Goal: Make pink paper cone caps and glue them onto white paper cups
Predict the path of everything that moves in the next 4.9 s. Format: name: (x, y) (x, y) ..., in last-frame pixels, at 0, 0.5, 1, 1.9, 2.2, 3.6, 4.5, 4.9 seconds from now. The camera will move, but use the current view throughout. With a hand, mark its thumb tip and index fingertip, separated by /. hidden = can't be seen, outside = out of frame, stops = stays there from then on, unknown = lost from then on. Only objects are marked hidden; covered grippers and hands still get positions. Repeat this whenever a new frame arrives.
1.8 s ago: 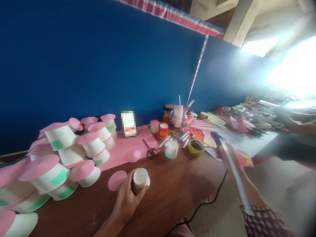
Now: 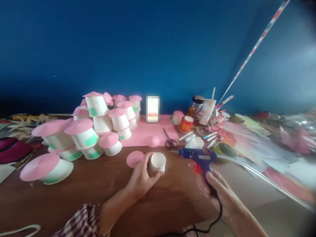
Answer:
white paper cup: (157, 164) (157, 164) (160, 168) (159, 169) (159, 168) (158, 165) (160, 167) (167, 180)
blue hot glue gun: (200, 159) (195, 165) (196, 176) (193, 182) (198, 184) hidden (230, 151) (228, 151)
left hand: (161, 170)/(156, 155) (160, 170)/(157, 153) (162, 177)/(162, 159) (162, 177)/(163, 161) (162, 175)/(162, 158) (162, 170)/(157, 156) (163, 172)/(158, 157) (167, 192)/(167, 166)
right hand: (205, 172)/(192, 169) (193, 181)/(187, 176) (192, 190)/(191, 180) (189, 189)/(186, 177) (196, 188)/(191, 178) unknown

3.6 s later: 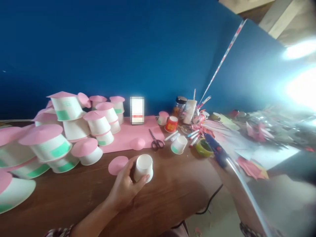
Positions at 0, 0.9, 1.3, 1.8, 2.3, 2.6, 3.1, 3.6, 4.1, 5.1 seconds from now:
white paper cup: (144, 169) (145, 170) (153, 183) (151, 181) (148, 178) (149, 186) stops
pink paper cone cap: (138, 144) (138, 144) (138, 144) (138, 144) (142, 140) (144, 142) (142, 154) (151, 165) (150, 171) (150, 172)
left hand: (147, 173)/(142, 158) (149, 175)/(144, 160) (152, 195)/(152, 169) (150, 193)/(152, 169) (150, 191)/(145, 161) (128, 158)/(133, 155) (136, 157)/(137, 161) (145, 169)/(142, 177) (148, 171)/(142, 185) (147, 172)/(139, 186)

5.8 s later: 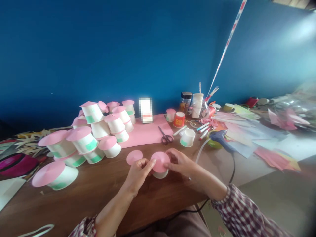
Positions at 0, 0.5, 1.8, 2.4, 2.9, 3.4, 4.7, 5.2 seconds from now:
white paper cup: (160, 174) (160, 174) (160, 174) (160, 174) (160, 174) (155, 175) (137, 151) (127, 102)
pink paper cone cap: (160, 162) (160, 161) (160, 162) (160, 161) (160, 161) (153, 162) (132, 144) (126, 92)
left hand: (156, 159)/(150, 171) (156, 160)/(150, 172) (159, 164)/(152, 171) (159, 164)/(153, 171) (162, 178)/(156, 160) (156, 174)/(149, 162) (136, 155)/(127, 140) (138, 160)/(136, 149)
right hand: (163, 165)/(165, 158) (164, 165)/(165, 158) (165, 159)/(165, 159) (163, 166)/(165, 160) (166, 176)/(164, 162) (166, 176)/(165, 170) (140, 155)/(140, 141) (126, 109)/(131, 104)

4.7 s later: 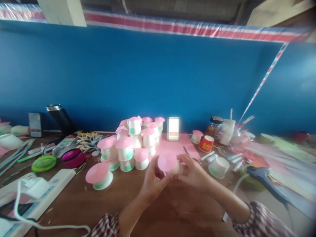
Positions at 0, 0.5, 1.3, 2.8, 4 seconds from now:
white paper cup: (171, 170) (164, 121) (152, 121) (147, 121) (147, 121)
pink paper cone cap: (167, 162) (165, 113) (152, 114) (151, 117) (151, 117)
left hand: (172, 174)/(162, 157) (170, 180)/(168, 168) (171, 184)/(171, 169) (171, 184)/(172, 169) (181, 173)/(177, 163)
right hand: (174, 176)/(175, 161) (164, 128)/(167, 123) (152, 125)/(154, 121) (152, 126)/(153, 121) (186, 174)/(185, 159)

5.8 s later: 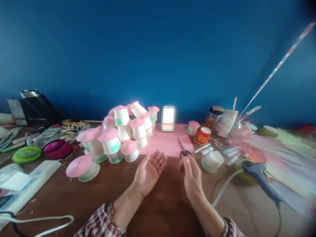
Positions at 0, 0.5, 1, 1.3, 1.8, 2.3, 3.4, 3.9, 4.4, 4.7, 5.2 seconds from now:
left hand: (150, 153)/(159, 152) (171, 173)/(167, 157) (163, 166)/(166, 166) (161, 165)/(162, 161) (155, 161)/(159, 164) (122, 155)/(129, 166) (168, 175)/(172, 169) (137, 161)/(136, 155) (170, 170)/(170, 169) (143, 162)/(144, 157) (150, 169)/(152, 168)
right hand: (185, 159)/(182, 168) (185, 156)/(178, 159) (176, 166)/(174, 174) (179, 162)/(176, 168) (184, 161)/(174, 156) (196, 153)/(178, 149) (164, 176)/(163, 179) (198, 152)/(184, 157) (183, 164)/(165, 162) (179, 158)/(179, 153) (170, 167)/(167, 163)

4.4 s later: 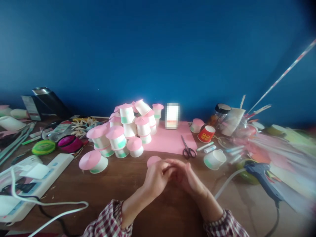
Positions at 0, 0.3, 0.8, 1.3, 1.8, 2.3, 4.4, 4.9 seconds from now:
white paper cup: (215, 159) (215, 159) (215, 159) (211, 159) (200, 159) (178, 168) stops
left hand: (173, 167)/(173, 166) (147, 158)/(148, 153) (154, 165)/(156, 163) (177, 178)/(176, 161) (177, 180)/(175, 162) (169, 177)/(174, 161) (179, 180)/(172, 157) (176, 179)/(171, 159)
right hand: (186, 162)/(168, 159) (181, 156)/(182, 151) (173, 164)/(170, 160) (200, 156)/(207, 145) (201, 159)/(208, 145) (174, 171)/(181, 154) unknown

